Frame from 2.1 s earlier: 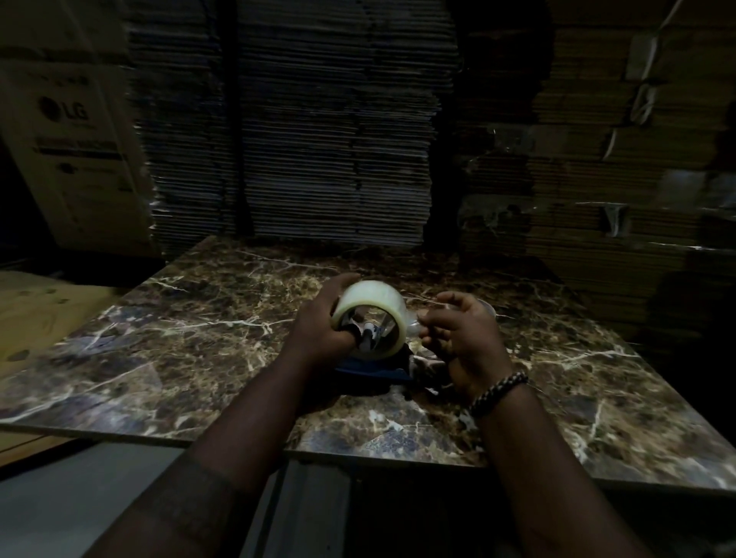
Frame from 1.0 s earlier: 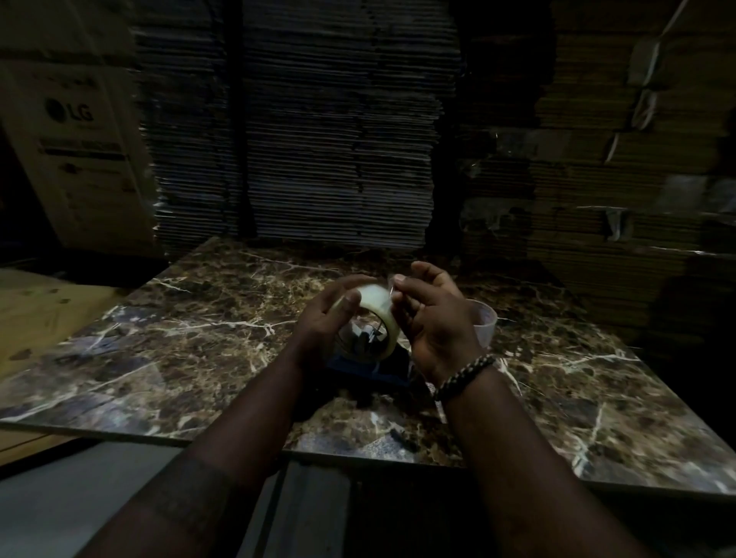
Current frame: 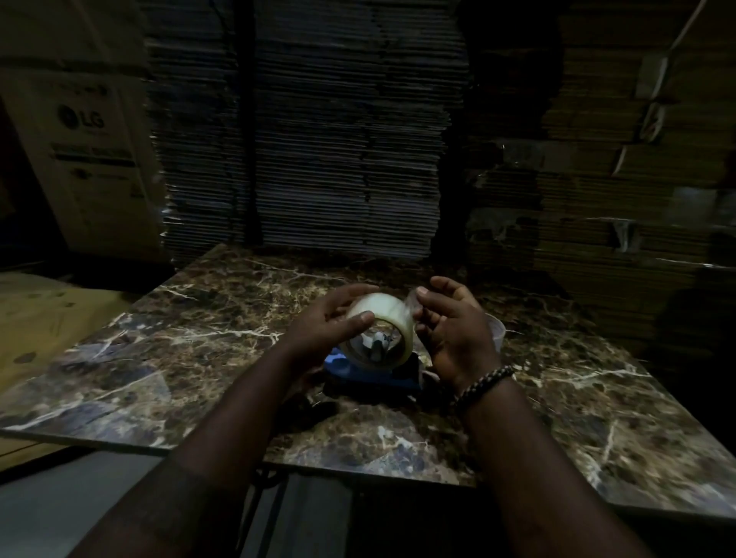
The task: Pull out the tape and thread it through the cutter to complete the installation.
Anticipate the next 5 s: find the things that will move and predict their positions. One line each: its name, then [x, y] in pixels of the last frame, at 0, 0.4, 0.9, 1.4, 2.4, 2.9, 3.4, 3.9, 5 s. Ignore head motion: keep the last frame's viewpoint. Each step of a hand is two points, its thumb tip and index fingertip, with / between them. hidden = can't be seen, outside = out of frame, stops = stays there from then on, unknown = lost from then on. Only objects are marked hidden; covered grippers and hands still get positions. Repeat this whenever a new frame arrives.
clear packing tape roll: [377, 331] [377, 334] [367, 333] [354, 340] stops
blue tape dispenser: [373, 368] [373, 368] [373, 368] [357, 376] [363, 375] [374, 375] stops
left hand: [375, 312]/[376, 290] [379, 319]/[391, 296] [354, 321]/[365, 292] [330, 338]/[336, 308] [343, 376]/[356, 311] [338, 376]/[350, 325] [338, 377]/[350, 324] stops
right hand: [416, 291]/[427, 281] [414, 313]/[426, 299] [393, 305]/[410, 289] [357, 304]/[372, 280] [391, 330]/[405, 305] [403, 352]/[416, 333] [411, 360]/[423, 337] [421, 372]/[434, 348] [438, 373]/[445, 354]

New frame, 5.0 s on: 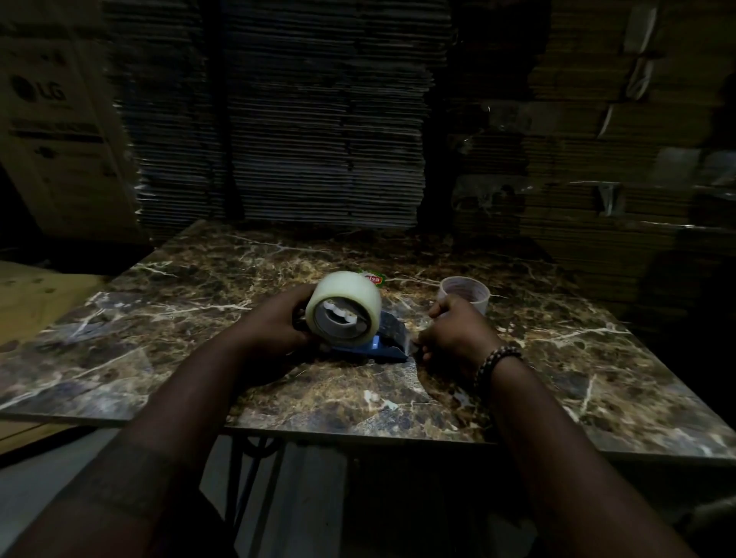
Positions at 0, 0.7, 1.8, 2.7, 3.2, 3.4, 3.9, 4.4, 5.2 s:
clear packing tape roll: [343, 309] [337, 308] [329, 307] [338, 308] [340, 308] [341, 309] [349, 309] [359, 312] [378, 316]
blue tape dispenser: [358, 341] [353, 340] [351, 335] [354, 338] [352, 338] [352, 339] [356, 336] [360, 340] [374, 343]
left hand: [321, 350]/[333, 293] [315, 352]/[331, 295] [322, 355]/[324, 291] [323, 353]/[324, 293] [325, 349]/[327, 294] [326, 348]/[327, 295] [315, 362]/[327, 298] [314, 357]/[328, 316] [329, 351]/[351, 334]
right hand: [424, 339]/[430, 319] [432, 344]/[438, 318] [398, 335]/[411, 325] [412, 341]/[407, 321] [378, 344]/[388, 308] [385, 356]/[387, 312] [392, 335]/[401, 309] [392, 329]/[384, 305] [377, 332]/[369, 292]

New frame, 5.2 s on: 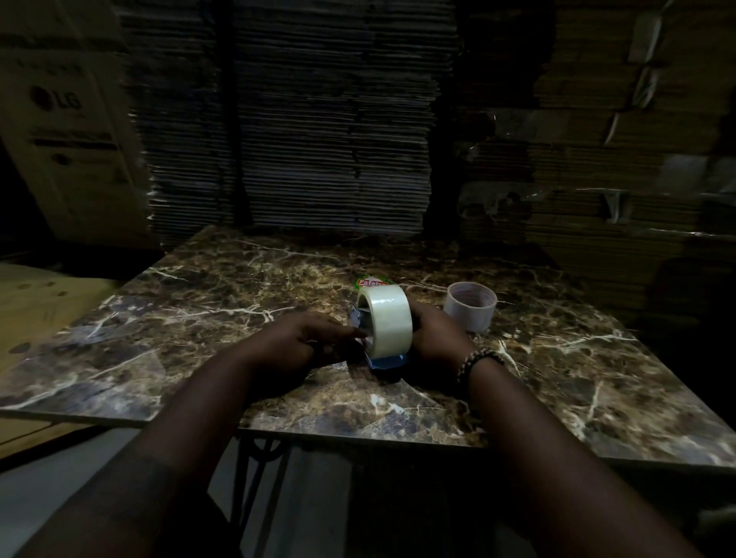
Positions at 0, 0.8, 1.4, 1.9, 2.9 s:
clear packing tape roll: [384, 321] [370, 317] [361, 308] stops
blue tape dispenser: [381, 347] [369, 344] [364, 334] stops
left hand: [336, 355]/[358, 338] [336, 335]/[347, 322] [338, 359]/[340, 302] [325, 341]/[334, 295] [326, 339]/[331, 294]
right hand: [383, 336]/[376, 297] [385, 341]/[399, 315] [397, 329]/[415, 326] [390, 328]/[413, 327] [391, 326]/[413, 327]

